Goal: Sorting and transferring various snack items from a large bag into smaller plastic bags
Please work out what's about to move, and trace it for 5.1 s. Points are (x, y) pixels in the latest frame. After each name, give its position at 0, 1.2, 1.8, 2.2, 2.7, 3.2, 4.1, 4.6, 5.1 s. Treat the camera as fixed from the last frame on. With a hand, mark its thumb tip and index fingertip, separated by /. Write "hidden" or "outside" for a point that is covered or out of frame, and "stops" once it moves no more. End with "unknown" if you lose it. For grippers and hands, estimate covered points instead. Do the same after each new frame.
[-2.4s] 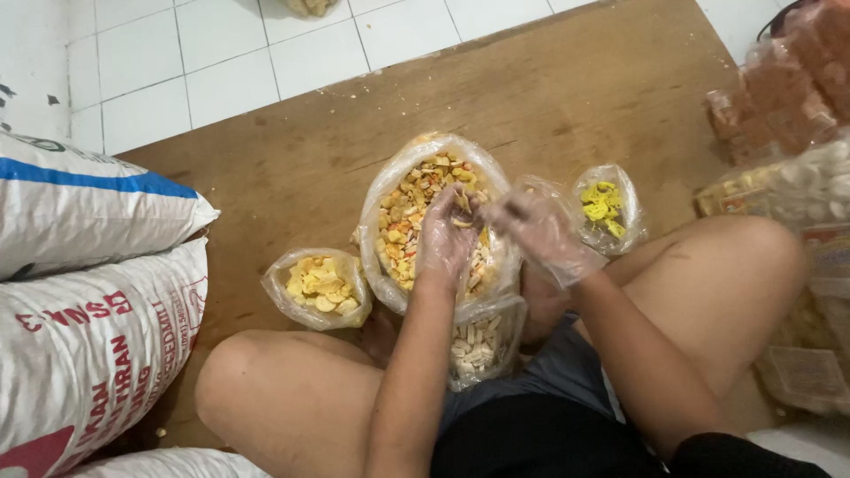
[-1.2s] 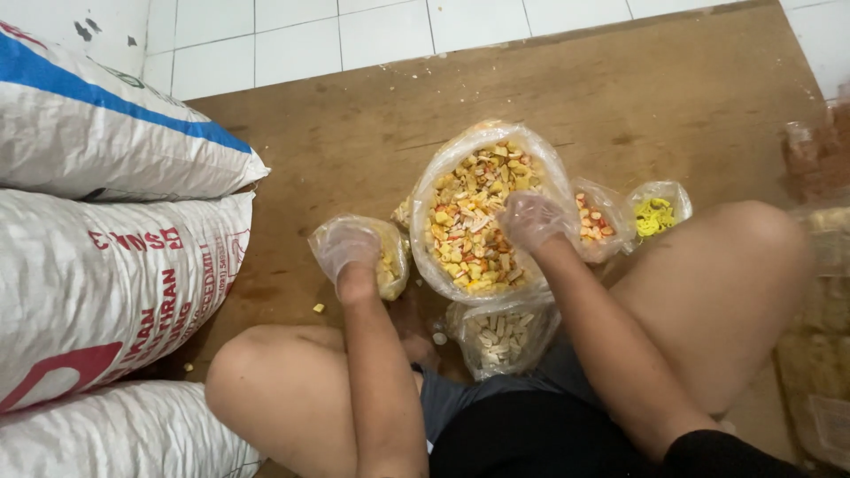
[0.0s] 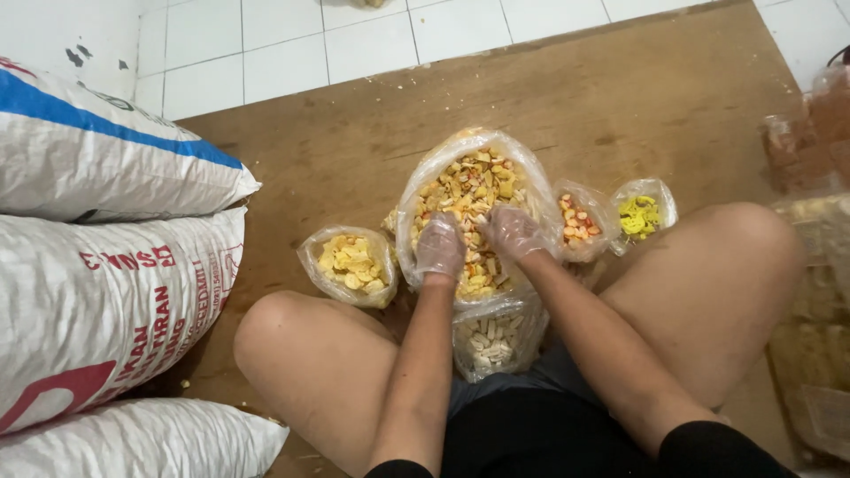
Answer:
white stick snack: hidden hidden hidden hidden hidden hidden (501, 180) (487, 227) hidden
left hand: (456, 234)/(452, 231) (503, 290)/(504, 280) (461, 238)/(462, 235) (472, 245)/(481, 223) (463, 242)/(467, 228) (457, 241)/(454, 229) (501, 251)/(502, 240) (469, 288)/(464, 287) (462, 280)/(470, 278)
right hand: (474, 236)/(488, 235) (503, 203)/(503, 200) (487, 285)/(483, 277) (499, 260)/(513, 247) (497, 256)/(509, 252) (503, 246)/(509, 249) (508, 186)/(505, 176) (491, 228)/(487, 220) (500, 305)/(495, 301)

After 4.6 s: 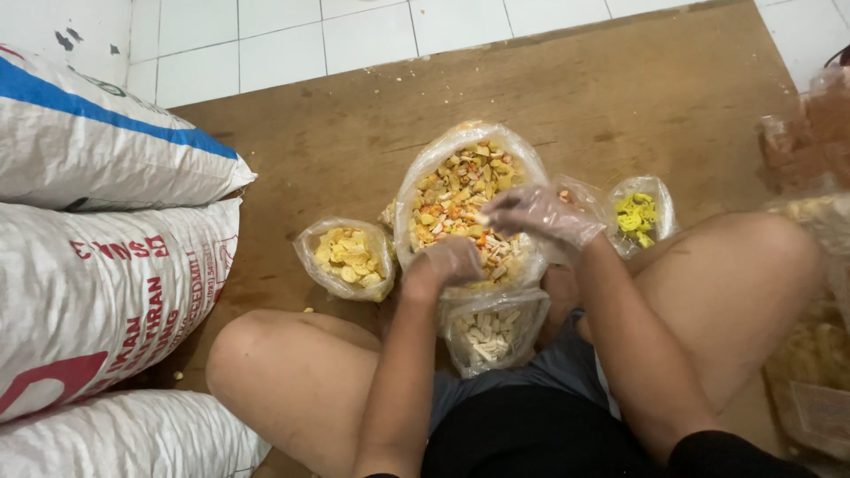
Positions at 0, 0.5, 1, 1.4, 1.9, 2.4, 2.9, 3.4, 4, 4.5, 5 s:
left hand: (465, 280)/(460, 280) (459, 272)/(467, 271) (461, 327)/(437, 324) (470, 334)/(451, 324) (465, 319)/(437, 323) (438, 336)/(436, 328) (459, 330)/(435, 319) (435, 312)/(430, 312) (443, 322)/(439, 311) (447, 304)/(443, 307) (445, 304)/(434, 311)
right hand: (489, 220)/(485, 212) (497, 298)/(492, 293) (531, 260)/(541, 266) (542, 273)/(546, 289) (528, 283)/(539, 266) (531, 291)/(546, 282) (500, 264)/(520, 262) (448, 341)/(454, 325) (461, 346)/(467, 346) (479, 348)/(488, 343) (453, 338)/(467, 335)

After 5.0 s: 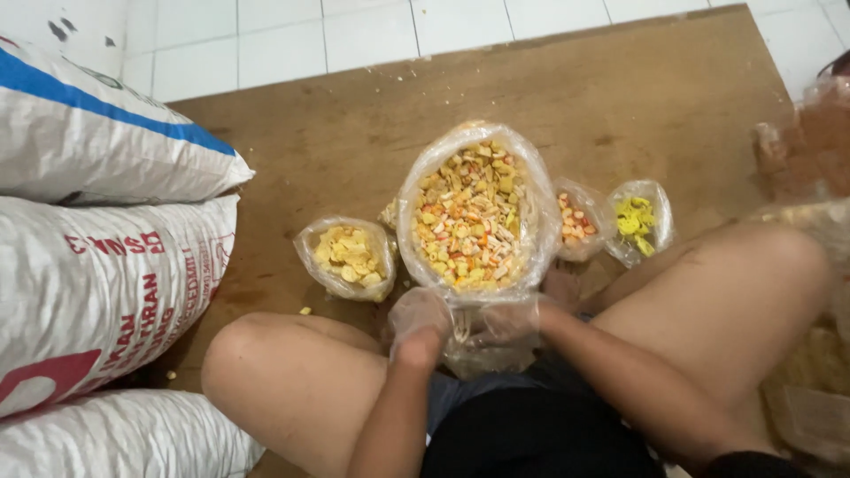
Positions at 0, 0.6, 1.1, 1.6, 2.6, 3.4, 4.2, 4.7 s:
yellow snack piece: hidden hidden hidden hidden hidden (466, 197) (502, 197) hidden
left hand: (444, 306)/(433, 313) (472, 319)/(470, 312) (471, 331)/(465, 328) (473, 319)/(467, 323) (466, 228)/(462, 223) (453, 202)/(452, 195) (499, 224)/(497, 223) (345, 230)/(344, 236)
right hand: (454, 340)/(468, 338) (462, 316)/(461, 296) (480, 326)/(464, 286) (493, 348)/(482, 325) (479, 226)/(477, 213) (480, 201)/(479, 183) (507, 187)/(510, 178) (508, 187)/(509, 177)

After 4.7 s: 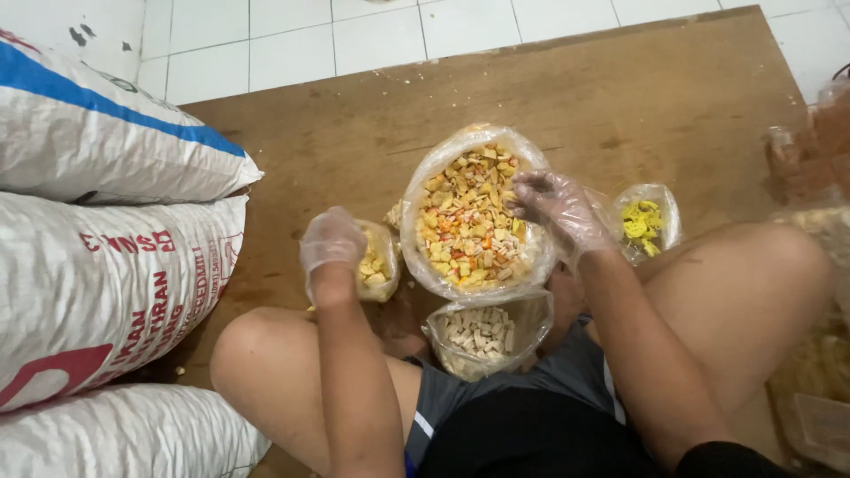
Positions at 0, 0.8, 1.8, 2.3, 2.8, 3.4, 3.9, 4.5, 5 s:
left hand: (354, 229)/(353, 235) (465, 255)/(461, 255) (457, 239)/(455, 234) (447, 230)/(441, 224) (462, 215)/(460, 208) (456, 221)/(462, 220) (453, 214)/(455, 206) (447, 219)/(452, 217) (468, 232)/(468, 231)
right hand: (516, 188)/(517, 178) (506, 201)/(505, 189) (496, 243)/(499, 230) (477, 241)/(471, 225) (479, 216)/(480, 209) (476, 230)/(477, 214) (473, 203)/(473, 197) (503, 197)/(504, 186) (497, 222)/(490, 217)

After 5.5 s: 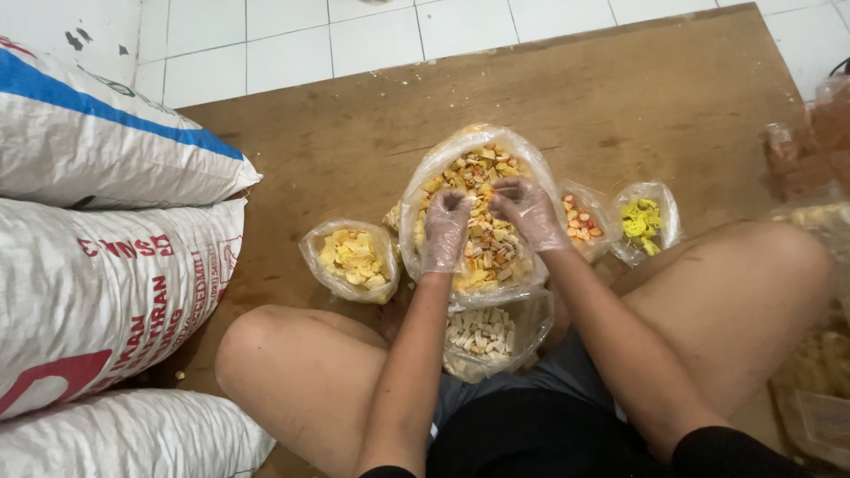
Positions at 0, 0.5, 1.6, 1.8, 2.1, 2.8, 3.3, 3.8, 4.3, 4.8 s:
left hand: (471, 204)/(463, 194) (472, 199)/(466, 189) (587, 206)/(580, 197) (575, 201)/(567, 189) (463, 211)/(461, 211) (476, 239)/(475, 215) (476, 245)/(474, 213) (474, 233)/(468, 222) (455, 215)/(454, 217) (455, 188)/(451, 187)
right hand: (492, 199)/(497, 184) (497, 195)/(499, 185) (610, 175)/(613, 167) (608, 170)/(611, 162) (523, 212)/(520, 197) (477, 215)/(475, 210) (473, 218)/(473, 213) (472, 218)/(475, 213) (471, 221)/(477, 215) (468, 194)/(467, 195)

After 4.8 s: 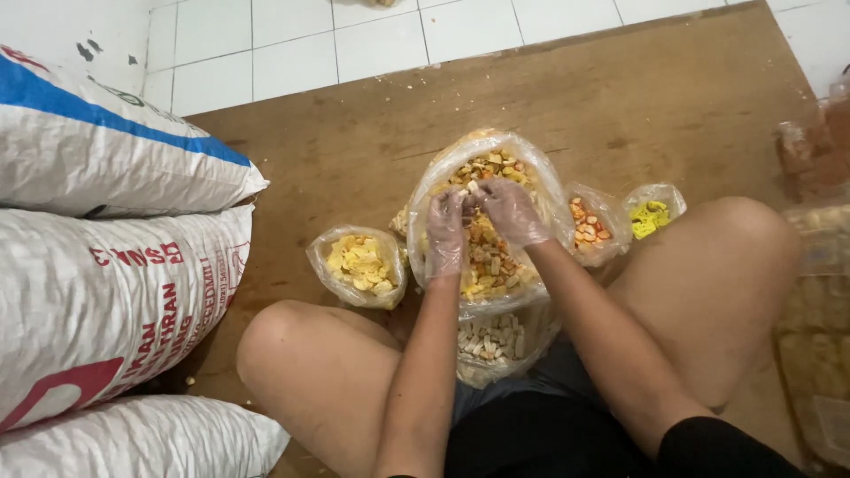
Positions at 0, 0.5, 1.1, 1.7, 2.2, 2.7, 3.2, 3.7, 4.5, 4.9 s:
white stick snack: (473, 187) (582, 163) (550, 212) hidden hidden hidden hidden hidden hidden hidden
red and white snack piece: hidden hidden hidden hidden hidden hidden hidden hidden (469, 184) (507, 212)
red and white snack piece: hidden hidden hidden hidden hidden hidden hidden hidden (501, 182) (522, 183)
left hand: (459, 193)/(455, 192) (531, 188)/(527, 180) (547, 263)/(539, 263) (459, 310)/(470, 308) (449, 243)/(452, 228) (443, 236)/(442, 230) (451, 233)/(447, 228) (448, 224)/(448, 228) (469, 184)/(464, 178) (509, 208)/(502, 199)
right hand: (472, 198)/(471, 200) (578, 168)/(579, 164) (558, 221)/(552, 202) (499, 323)/(492, 317) (494, 257)/(494, 246) (483, 252)/(478, 236) (465, 253)/(464, 246) (463, 247)/(466, 250) (508, 183)/(508, 174) (525, 186)/(528, 176)

